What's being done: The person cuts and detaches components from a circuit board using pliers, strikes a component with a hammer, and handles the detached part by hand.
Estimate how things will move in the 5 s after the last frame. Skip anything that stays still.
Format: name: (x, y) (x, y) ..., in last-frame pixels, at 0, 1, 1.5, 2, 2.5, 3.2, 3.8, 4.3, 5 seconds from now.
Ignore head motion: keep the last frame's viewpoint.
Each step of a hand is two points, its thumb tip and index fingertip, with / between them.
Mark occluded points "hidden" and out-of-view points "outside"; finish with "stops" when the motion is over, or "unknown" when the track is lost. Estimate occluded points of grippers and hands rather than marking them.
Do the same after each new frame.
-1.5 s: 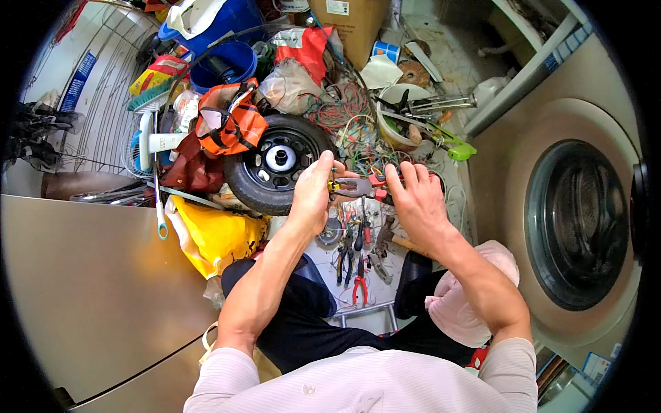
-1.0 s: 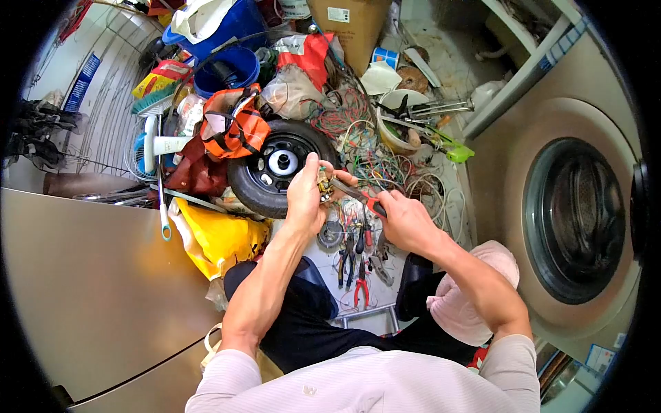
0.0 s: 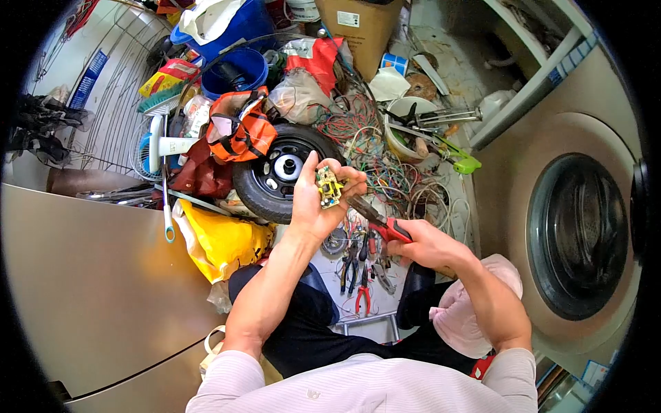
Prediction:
small circuit board: (328, 187) (352, 186) (356, 189) (341, 200) (340, 195) (333, 196) (336, 195) (342, 185) (346, 191)
large red and black pliers: (382, 224) (387, 208) (388, 213) (383, 212) (386, 215) (385, 207) (386, 206) (397, 197) (393, 204)
small yellow transformer component: (337, 187) (353, 189) (349, 193) (345, 198) (351, 194) (341, 204) (344, 203) (350, 195) (354, 204)
left hand: (312, 151)/(332, 171) (341, 160)/(360, 176) (374, 180)/(371, 190) (335, 163)/(350, 185) (323, 158)/(346, 179) (313, 158)/(335, 176) (318, 156)/(338, 179) (335, 154)/(349, 172) (327, 151)/(355, 180)
right hand: (388, 248)/(387, 246) (410, 228)/(407, 199) (402, 235)/(404, 204) (399, 227)/(396, 209) (391, 233)/(387, 222) (405, 207)/(399, 187) (410, 205)/(400, 179) (410, 213)/(403, 195) (415, 222)/(405, 204)

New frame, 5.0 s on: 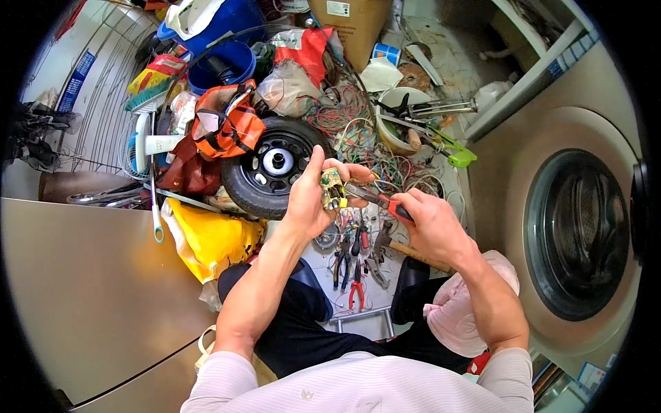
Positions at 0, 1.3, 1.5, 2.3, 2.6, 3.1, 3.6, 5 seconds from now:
small circuit board: (333, 189) (332, 196) (329, 201) (324, 196) (323, 194) (327, 189) (316, 187) (313, 179)
large red and black pliers: (383, 201) (378, 213) (375, 216) (374, 213) (376, 210) (376, 210) (371, 213) (370, 205)
small yellow transformer component: (342, 202) (340, 213) (340, 214) (336, 206) (334, 202) (334, 193) (327, 194) (329, 185)
left hand: (312, 147)/(342, 177) (316, 155)/(344, 188) (307, 157)/(337, 190) (303, 152)/(334, 180) (306, 154)/(331, 181) (306, 150)/(332, 175) (291, 148)/(316, 170) (309, 147)/(319, 152)
right hand: (407, 219)/(396, 201) (399, 224)/(400, 216) (396, 227)/(394, 217) (377, 232)/(381, 221) (385, 231)/(387, 220) (398, 228)/(385, 203) (391, 230)/(388, 218) (395, 222)/(392, 208)

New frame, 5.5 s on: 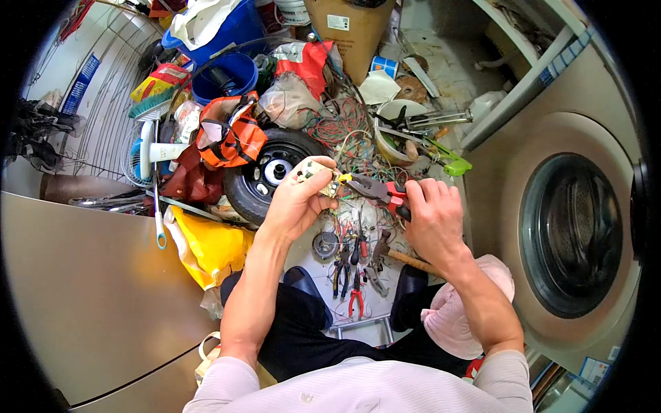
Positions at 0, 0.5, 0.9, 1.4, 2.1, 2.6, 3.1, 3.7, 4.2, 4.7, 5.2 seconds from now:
small circuit board: (320, 179) (317, 179) (311, 177) (320, 179) (328, 180) (330, 185) (338, 184) (336, 181) (336, 186) (336, 183) (330, 185)
large red and black pliers: (387, 194) (388, 193) (379, 193) (389, 184) (391, 183) (384, 198) (386, 198) (380, 204) (379, 205) (379, 199) (373, 204)
small yellow transformer component: (344, 178) (344, 179) (337, 175) (345, 172) (349, 178) (353, 184) (356, 177) (355, 175) (354, 179) (356, 171) (345, 177)
left hand: (328, 172)/(333, 165) (332, 189)/(328, 165) (324, 180)/(319, 161) (333, 182)/(329, 164) (338, 188)/(337, 169) (341, 193)/(340, 172) (345, 192)/(345, 173) (345, 188)/(346, 169) (344, 193)/(346, 174) (346, 187)/(344, 167) (308, 167)/(331, 171)
right hand: (417, 204)/(413, 196) (418, 199)/(415, 184) (401, 209)/(400, 190) (416, 200)/(409, 179) (421, 190)/(413, 163) (413, 204)/(406, 186) (412, 213)/(407, 201) (390, 223)/(398, 223) (388, 227)/(397, 226) (395, 220)/(395, 212) (385, 220)/(386, 213)

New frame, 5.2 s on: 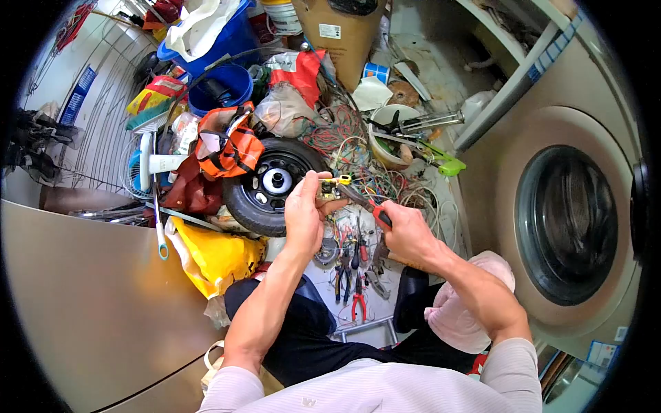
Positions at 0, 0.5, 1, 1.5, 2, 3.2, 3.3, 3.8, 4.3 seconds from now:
small circuit board: (329, 189) (312, 186) (335, 193) (330, 201) (326, 204) (338, 199) (345, 198) (331, 192) (313, 186)
large red and black pliers: (372, 206) (369, 206) (379, 211) (373, 213) (372, 215) (373, 210) (374, 209) (367, 197) (356, 202)
small yellow transformer component: (344, 181) (340, 180) (353, 188) (342, 193) (340, 193) (350, 181) (351, 178) (342, 168) (336, 170)
left hand: (308, 173)/(330, 176) (321, 175)/(329, 177) (347, 189)/(342, 181) (324, 176)/(333, 188) (317, 176)/(326, 188) (348, 195)/(344, 184) (352, 195)/(348, 183) (340, 187)/(335, 173) (322, 183)/(322, 173)
right hand: (384, 221)/(385, 215) (379, 221)/(382, 214) (388, 224)/(392, 218) (387, 229)/(385, 220) (383, 227)/(384, 214) (387, 231)/(391, 226) (387, 231)/(390, 226) (382, 214)/(382, 201) (365, 225)/(367, 225)

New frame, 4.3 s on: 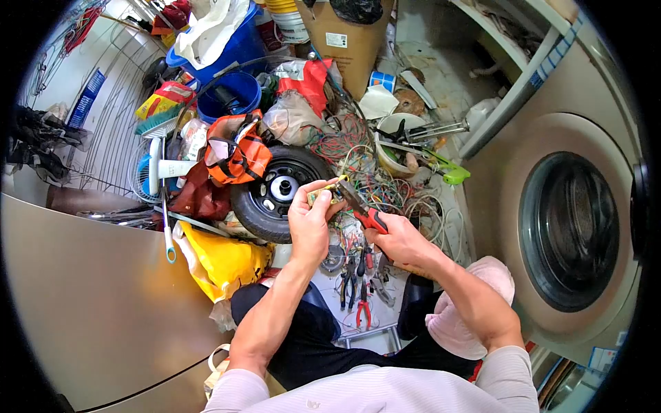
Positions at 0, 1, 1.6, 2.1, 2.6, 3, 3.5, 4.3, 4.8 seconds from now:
small circuit board: (319, 194) (327, 195) (317, 194) (329, 204) (356, 219) (361, 223) (363, 226) (367, 216) (366, 218)
large red and black pliers: (362, 211) (363, 214) (381, 199) (384, 199) (390, 196) (391, 194) (385, 197) (400, 186) (396, 193)
small yellow transformer component: (342, 179) (340, 181) (369, 158) (373, 151) (382, 149) (383, 147) (378, 152) (396, 141) (392, 146)
left hand: (328, 192)/(328, 182) (311, 176)/(324, 184) (293, 176)/(315, 177) (335, 215)/(333, 184) (364, 228)/(363, 203) (370, 232)/(370, 207) (367, 232)/(369, 207) (370, 226)/(371, 206) (374, 227)/(371, 204)
right hand: (369, 233)/(372, 233) (371, 236)/(373, 226) (376, 221)/(383, 226) (374, 220)/(377, 223) (374, 224)/(376, 212) (376, 223)/(379, 214) (371, 224)/(376, 215) (386, 210)/(388, 213) (384, 214)/(385, 214)

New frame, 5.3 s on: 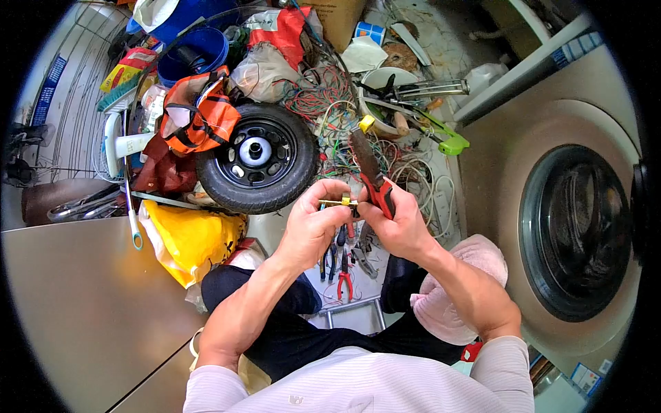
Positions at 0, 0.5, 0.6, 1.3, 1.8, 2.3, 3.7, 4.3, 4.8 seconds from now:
small circuit board: (339, 202) (352, 194) (352, 194) (244, 203) hidden hidden hidden hidden hidden
large red and black pliers: (373, 180) (391, 161) (391, 160) (355, 175) (337, 185) (330, 201) (383, 208) (373, 235) (360, 257)
small yellow transformer component: (366, 123) (388, 108) (387, 109) (340, 121) (314, 136) (294, 166) (315, 156) (318, 164) (308, 170)
left hand: (347, 210)/(347, 190) (348, 205)/(349, 175) (348, 204)/(351, 176) (232, 192)/(239, 188) (196, 214)/(200, 211) (253, 195)/(262, 176) (305, 161)/(314, 152) (300, 158)/(321, 162) (292, 165)/(313, 166)
right hand: (365, 204)/(365, 199) (375, 189)/(377, 196) (374, 189)/(376, 194) (346, 202)/(354, 210) (333, 211)/(341, 214) (334, 219)/(339, 208) (395, 220)/(396, 210) (394, 243)/(395, 238) (367, 268)/(370, 266)

